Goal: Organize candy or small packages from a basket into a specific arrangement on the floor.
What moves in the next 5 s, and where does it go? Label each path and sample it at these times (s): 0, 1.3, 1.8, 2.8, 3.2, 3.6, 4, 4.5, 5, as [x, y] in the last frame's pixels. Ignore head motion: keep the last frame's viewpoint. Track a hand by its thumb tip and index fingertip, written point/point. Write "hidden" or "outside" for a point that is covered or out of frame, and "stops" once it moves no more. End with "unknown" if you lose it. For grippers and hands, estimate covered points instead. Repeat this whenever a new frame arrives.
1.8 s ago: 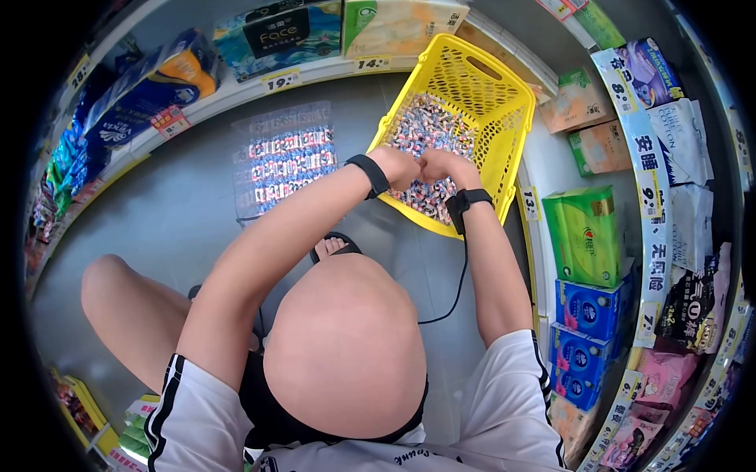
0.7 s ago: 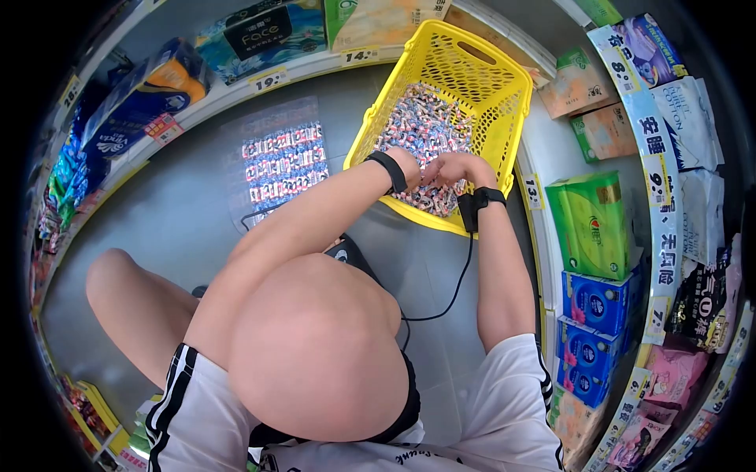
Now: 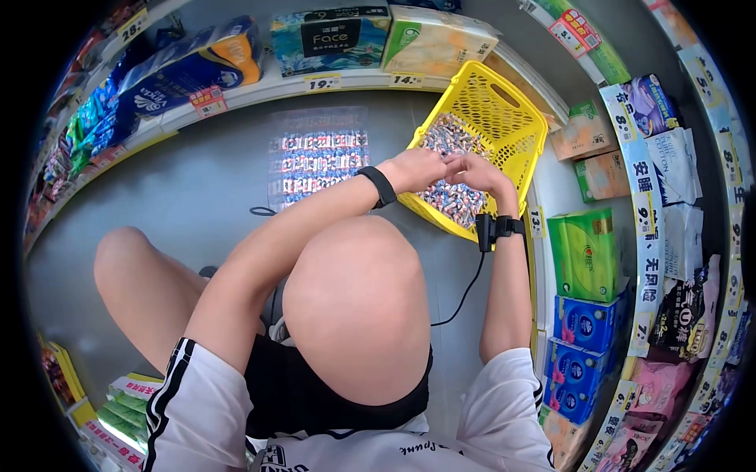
small blue-and-white wrapped candy: [446, 160] [302, 125] [296, 132] [301, 140] [287, 138] stops
left hand: [427, 174]/[434, 172] [286, 140]/[301, 129] [287, 146]/[294, 137] [301, 176]/[298, 155] [303, 177]/[293, 156] [308, 176]/[298, 160] [307, 177]/[299, 157] [306, 181]/[296, 163] [311, 170]/[304, 164]
right hand: [451, 181]/[437, 175] [313, 125]/[307, 123] [304, 128]/[298, 125] [297, 144]/[298, 137] [288, 136]/[289, 130] [296, 140]/[287, 133] [295, 141]/[284, 134] [297, 139]/[288, 129] [298, 136]/[290, 133]

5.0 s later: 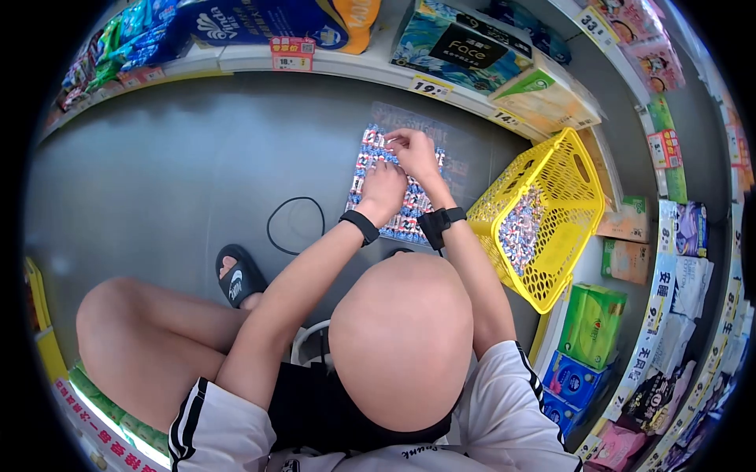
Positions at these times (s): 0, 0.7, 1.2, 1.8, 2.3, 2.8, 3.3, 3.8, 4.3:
small blue-and-white wrapped candy: hidden hidden hidden hidden hidden [516, 245] [526, 240] [539, 233] [545, 225]
left hand: [396, 181]/[390, 171] [488, 203]/[496, 197] [518, 219]/[523, 213] [529, 241]/[532, 235] [524, 253]/[521, 252] [514, 247]/[509, 243] [515, 250]/[512, 249] [526, 245]/[527, 234] [534, 230]/[545, 222]
right hand: [397, 141]/[388, 132] [513, 175]/[507, 166] [537, 220]/[532, 212] [528, 238]/[525, 232] [518, 249]/[517, 248] [513, 246]/[506, 241] [514, 252]/[512, 251] [529, 249]/[531, 243] [527, 235]/[528, 219]

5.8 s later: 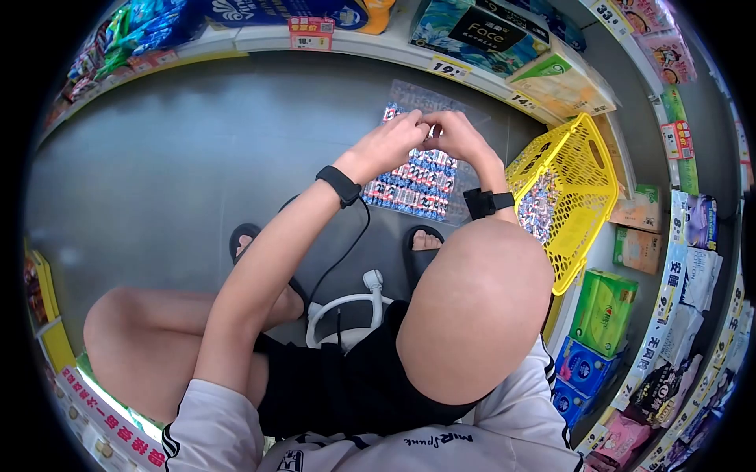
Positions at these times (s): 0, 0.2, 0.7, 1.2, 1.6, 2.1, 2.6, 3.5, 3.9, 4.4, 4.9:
small blue-and-white wrapped candy: [432, 131] [432, 132] [424, 137] [425, 129] [397, 117] [396, 116] [390, 113] stops
left hand: [410, 138]/[422, 131] [407, 139]/[419, 132] [398, 143]/[414, 137] [404, 157]/[409, 132] [397, 161]/[392, 134] [400, 157]/[395, 131] [399, 160]/[400, 138] [519, 198]/[512, 197] [546, 210]/[544, 208] [529, 218]/[529, 216] [522, 218]/[522, 216]
right hand: [422, 144]/[421, 125] [421, 146]/[418, 126] [415, 151]/[410, 130] [417, 134]/[422, 124] [396, 117]/[406, 115] [398, 120]/[400, 112] [401, 123]/[398, 111] [533, 163]/[525, 153] [557, 203]/[551, 195] [535, 220]/[534, 214] [521, 220]/[521, 216]

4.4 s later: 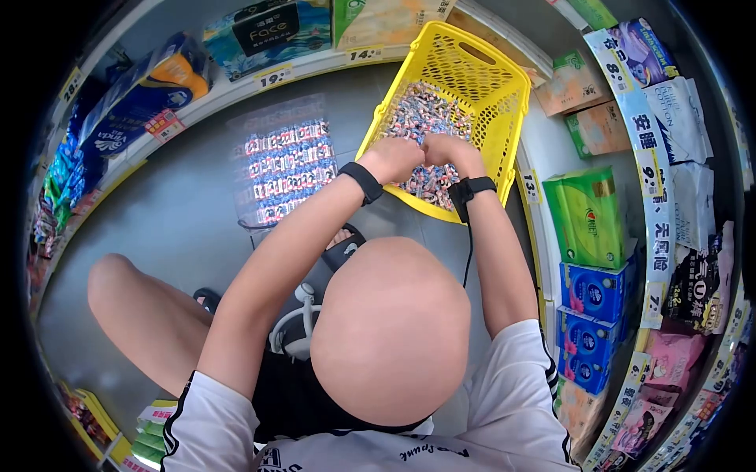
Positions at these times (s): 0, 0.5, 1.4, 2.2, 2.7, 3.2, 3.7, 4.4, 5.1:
small blue-and-white wrapped candy: hidden hidden [431, 150] [401, 141] [368, 148] [327, 152] [294, 156] [270, 152] [274, 140]
left hand: [404, 163]/[406, 161] [402, 167]/[405, 164] [398, 184]/[407, 166] [380, 164]/[389, 164] [355, 174]/[362, 174] [307, 171]/[314, 159] [283, 174]/[278, 161] [264, 167]/[262, 161] [275, 178]/[255, 154]
right hand: [424, 161]/[424, 155] [419, 167]/[423, 162] [443, 159]/[423, 158] [400, 148]/[399, 149] [372, 164]/[368, 163] [323, 157]/[322, 151] [292, 166]/[292, 161] [262, 160]/[266, 146] [267, 139]/[274, 129]

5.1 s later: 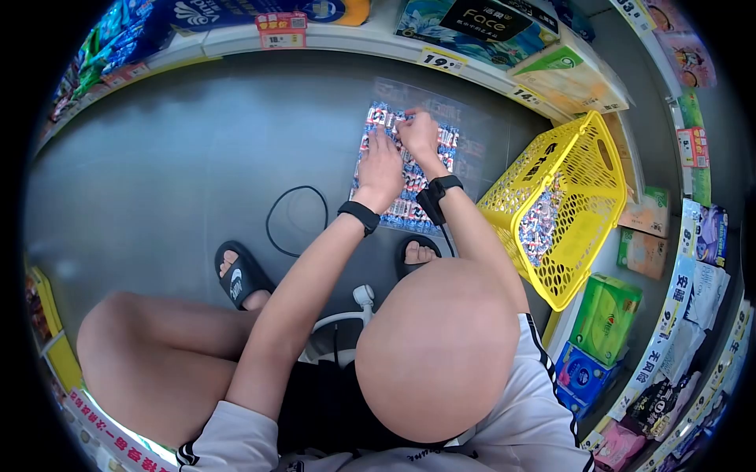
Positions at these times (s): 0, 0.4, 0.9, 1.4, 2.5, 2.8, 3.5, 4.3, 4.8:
left hand: [394, 168]/[385, 130] [390, 158]/[385, 129] [390, 165]/[385, 126] [391, 164]/[387, 128] [433, 181]/[447, 175] [499, 206]/[509, 202] [537, 229]/[541, 226] [538, 225]/[528, 220] [520, 219]/[521, 216]
right hand: [398, 119]/[408, 112] [390, 119]/[400, 112] [388, 118]/[394, 110] [396, 121]/[396, 114] [463, 193]/[463, 187] [523, 215]/[523, 209] [551, 226]/[549, 220] [534, 231]/[531, 226] [524, 224]/[521, 219]

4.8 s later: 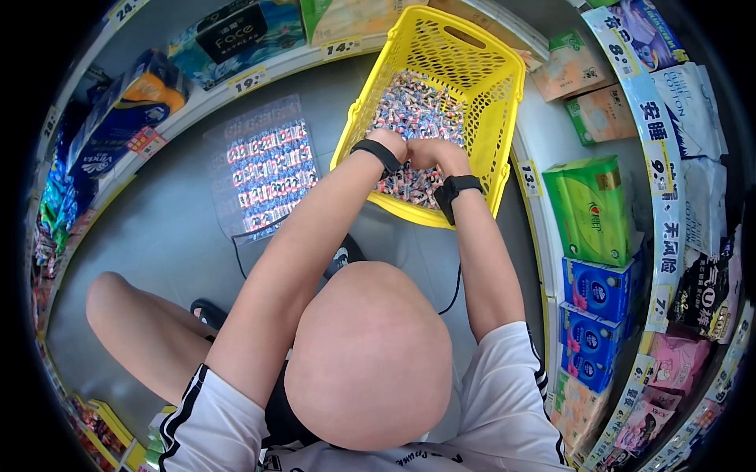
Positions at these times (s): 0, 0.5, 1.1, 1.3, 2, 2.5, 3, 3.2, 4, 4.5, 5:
small blue-and-white wrapped candy: hidden [418, 155] [425, 139] [403, 145] [297, 162] [253, 163] [238, 162] [244, 156] [247, 144] [242, 146] [240, 149]
left hand: [390, 159]/[397, 155] [398, 163]/[402, 158] [392, 158]/[405, 156] [376, 152]/[392, 137] [296, 169]/[287, 155] [247, 172]/[245, 163] [234, 172]/[230, 170] [238, 169]/[233, 168] [248, 183]/[236, 156] [252, 181]/[240, 153] [245, 175]/[240, 157]
right hand: [405, 161]/[407, 157] [426, 168]/[415, 163] [414, 153]/[410, 138] [391, 157]/[389, 142] [307, 157]/[310, 149] [262, 152]/[259, 144] [239, 159]/[245, 149] [241, 156]/[248, 146] [246, 145]/[253, 136] [240, 145]/[245, 139] [243, 145]/[242, 142]

